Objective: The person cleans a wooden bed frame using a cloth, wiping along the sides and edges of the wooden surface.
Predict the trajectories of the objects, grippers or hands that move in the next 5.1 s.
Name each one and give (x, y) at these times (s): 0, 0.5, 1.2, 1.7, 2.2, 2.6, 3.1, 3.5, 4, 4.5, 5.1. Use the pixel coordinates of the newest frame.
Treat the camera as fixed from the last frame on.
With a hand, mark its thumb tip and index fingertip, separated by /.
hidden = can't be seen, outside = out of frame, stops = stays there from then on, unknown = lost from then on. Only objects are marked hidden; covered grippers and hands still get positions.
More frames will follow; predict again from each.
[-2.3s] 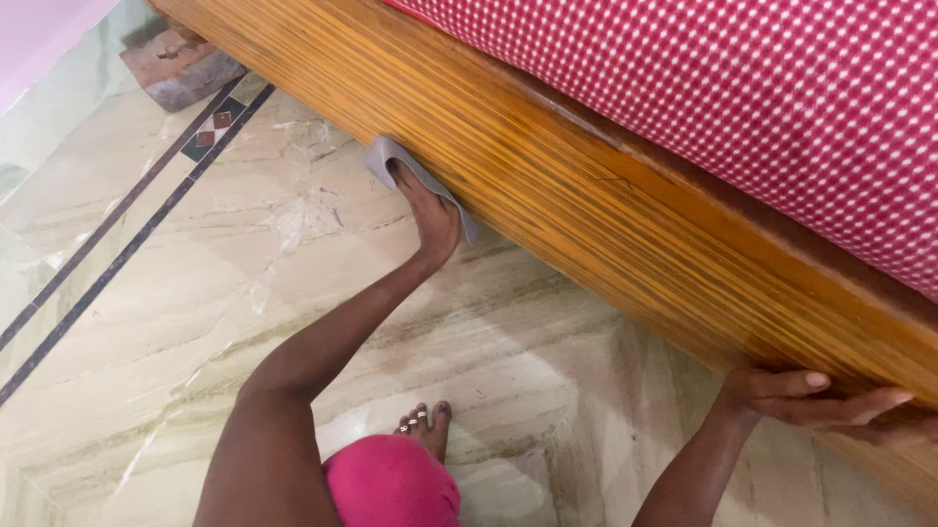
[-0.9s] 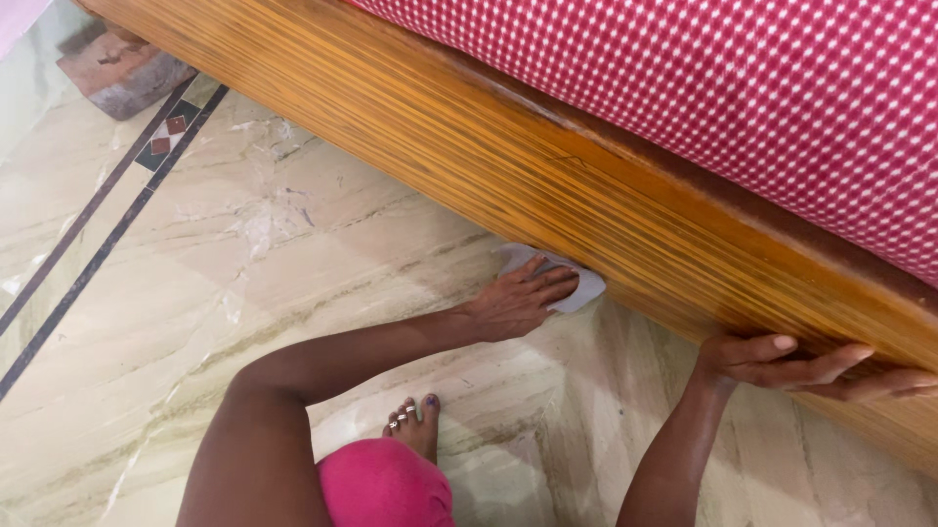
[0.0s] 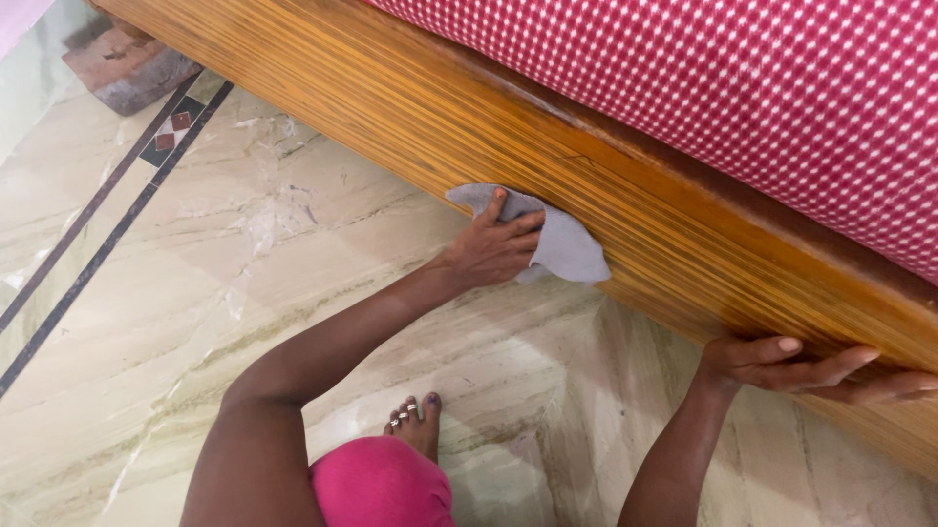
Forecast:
grey cloth: (545, 234) (486, 193) (410, 150) (364, 140) (350, 155) (345, 144) (329, 108) (325, 80) (382, 104) (431, 125) (562, 202)
left hand: (530, 258)/(540, 244) (482, 215)/(497, 180) (417, 166)/(417, 125) (384, 136)/(330, 102) (384, 152)/(361, 130) (383, 145)/(360, 129) (394, 125)/(373, 106) (394, 112)/(376, 91) (454, 149)/(441, 121) (496, 165)/(487, 127) (585, 267)/(618, 218)
right hand: (793, 345)/(864, 347) (793, 345)/(865, 350) (795, 345)/(864, 352) (793, 345)/(861, 350) (792, 346)/(863, 353) (796, 347)/(867, 353) (796, 345)/(866, 350) (797, 344)/(868, 350) (796, 340)/(867, 345) (802, 339)/(873, 339) (656, 384)/(653, 323)

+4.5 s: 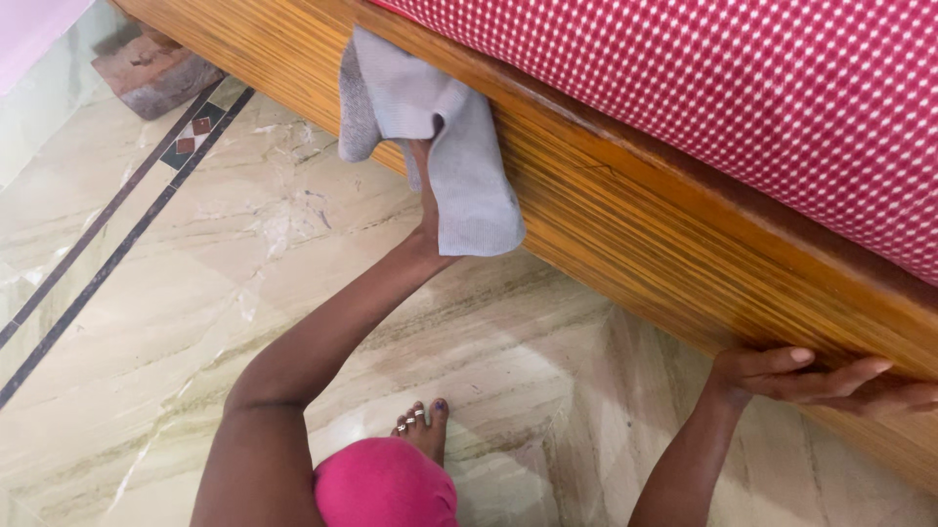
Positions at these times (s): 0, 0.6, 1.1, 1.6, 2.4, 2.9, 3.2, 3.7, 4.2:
grey cloth: (437, 135) (566, 213) (619, 226) (735, 315) outside outside outside outside outside
left hand: (501, 175)/(492, 137) (589, 279)/(622, 231) (598, 281)/(635, 264) (604, 258)/(637, 222) (778, 439)/(862, 456) (678, 344)/(769, 330) (677, 341)/(757, 325) (705, 365)/(789, 357) (680, 365)/(762, 352)
right hand: (805, 355)/(876, 357) (659, 400)/(657, 338) (612, 295)/(636, 277) (651, 309)/(661, 290) outside outside outside outside outside

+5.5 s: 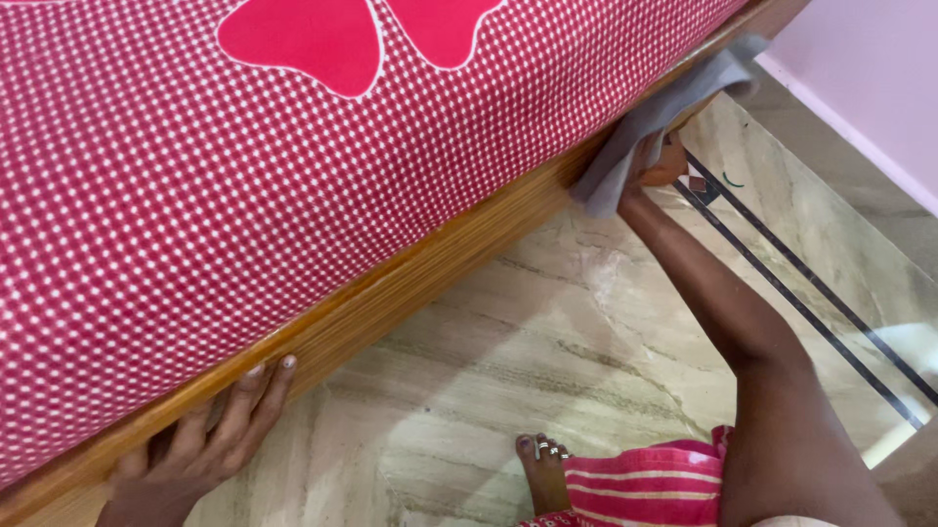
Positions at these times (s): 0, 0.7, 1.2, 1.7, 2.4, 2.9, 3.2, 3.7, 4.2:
grey cloth: (663, 114) (454, 284) (397, 321) (377, 321) (317, 336) (355, 311) (230, 370) (189, 408) (43, 502)
left hand: (275, 427)/(275, 370) (268, 446)/(267, 384) (248, 462)/(242, 416) (224, 479)/(231, 474) (198, 474)/(191, 481) (203, 484)/(194, 496) (278, 524)/(269, 516) (238, 487)/(172, 453) (126, 510)/(71, 483)
right hand: (586, 157)/(594, 121) (449, 285)/(408, 266) (403, 324)/(351, 320) (379, 312)/(330, 305) (306, 350)/(252, 345) (334, 331)/(297, 307) (219, 400)/(150, 411) (195, 499)/(160, 471) (254, 377)/(216, 321)

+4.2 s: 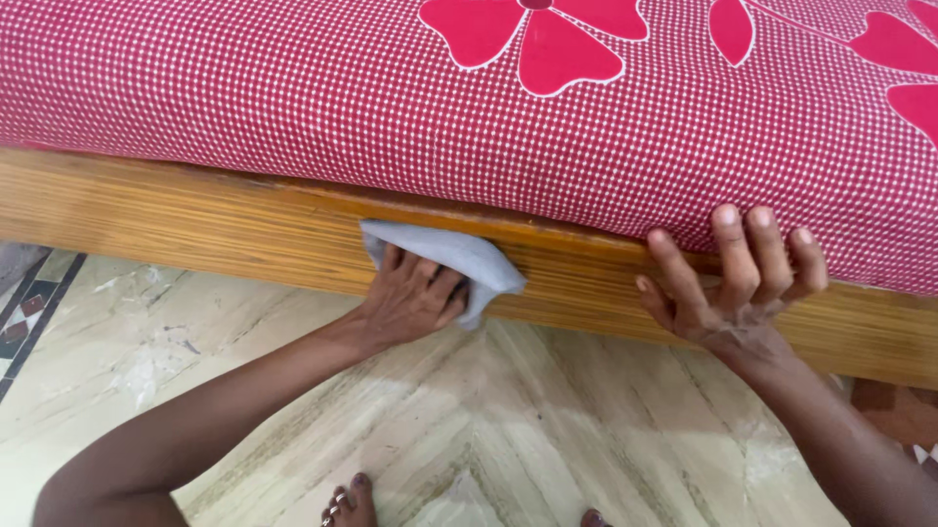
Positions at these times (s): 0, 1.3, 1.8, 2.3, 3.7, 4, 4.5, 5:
grey cloth: (447, 258) (312, 251) (236, 227) (178, 201) (105, 212) (35, 201) (37, 176) outside
left hand: (466, 298)/(468, 259) (334, 268)/(306, 216) (232, 235)/(145, 206) (187, 208)/(74, 183) (157, 210)/(40, 188) (82, 206)/outside (24, 160)/outside outside
right hand: (641, 279)/(662, 225) (634, 272)/(623, 255) (501, 274)/(495, 241) (325, 221)/(302, 190) (338, 224)/(349, 217) (311, 241)/(313, 232) (347, 236)/(354, 222) (376, 236)/(383, 231)

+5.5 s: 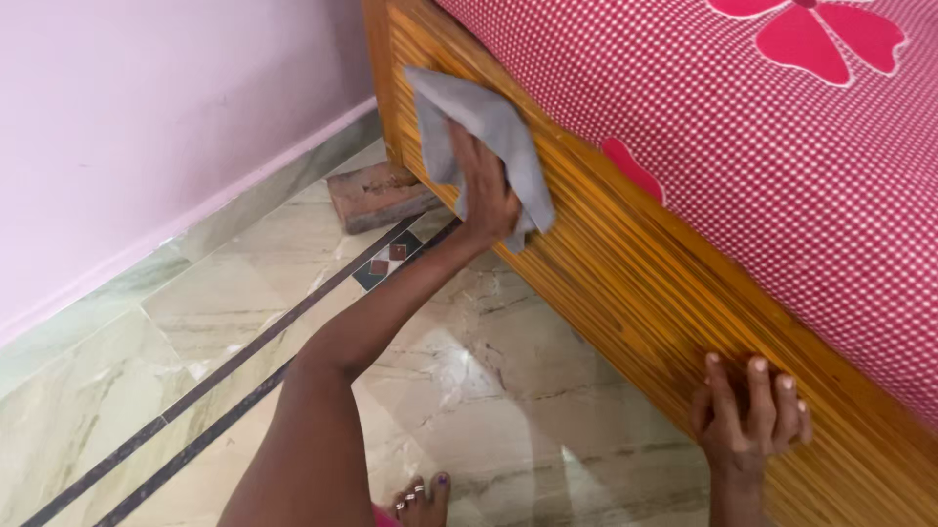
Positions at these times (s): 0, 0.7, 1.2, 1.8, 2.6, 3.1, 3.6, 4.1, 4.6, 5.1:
grey cloth: (481, 143) (410, 71) (506, 151) (407, 71) (408, 85) (401, 98) (405, 122) (416, 157) (415, 159) (405, 130)
left hand: (527, 164)/(478, 117) (446, 54)/(384, 25) (554, 169)/(516, 97) (427, 60)/(386, 41) (390, 55)/(366, 39) (406, 61)/(389, 49) (396, 97)/(376, 88) (398, 126)/(400, 127) (391, 131)/(408, 133) (394, 100)/(383, 98)
right hand: (714, 376)/(720, 362) (693, 389)/(698, 378) (699, 384)/(707, 372) (706, 404)/(708, 375) (712, 406)/(717, 378) (714, 413)/(724, 385) (714, 407)/(726, 380) stops

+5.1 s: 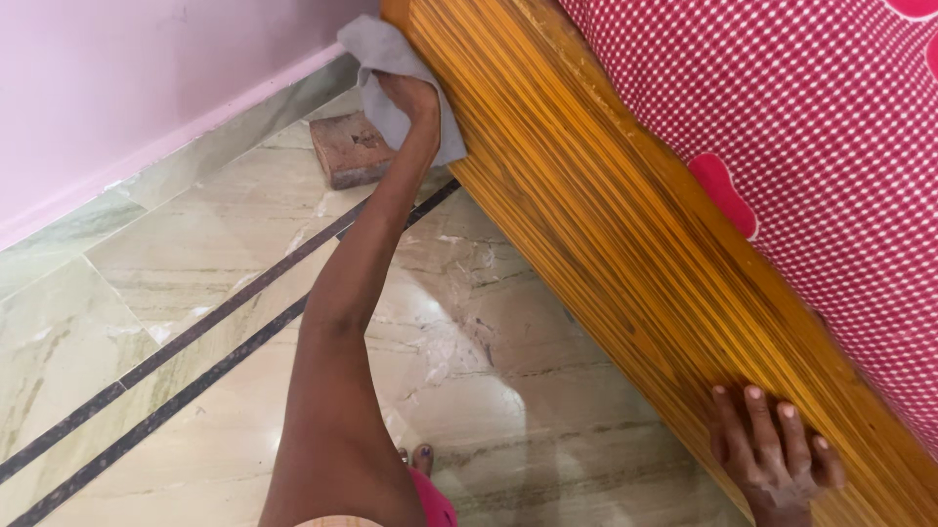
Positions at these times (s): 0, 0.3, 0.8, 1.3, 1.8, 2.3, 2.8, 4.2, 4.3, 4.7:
grey cloth: (402, 82) (441, 52) (474, 69) (523, 118) (616, 252) (582, 198) (585, 229) (448, 98) (441, 103) (438, 129)
left hand: (392, 44)/(377, 38) (485, 41)/(466, 3) (510, 83)/(505, 54) (583, 178)/(594, 146) (639, 296)/(667, 263) (608, 216)/(621, 166) (607, 283)/(628, 212) (452, 86)/(427, 30) (468, 85)/(409, 47) (454, 117)/(436, 105)

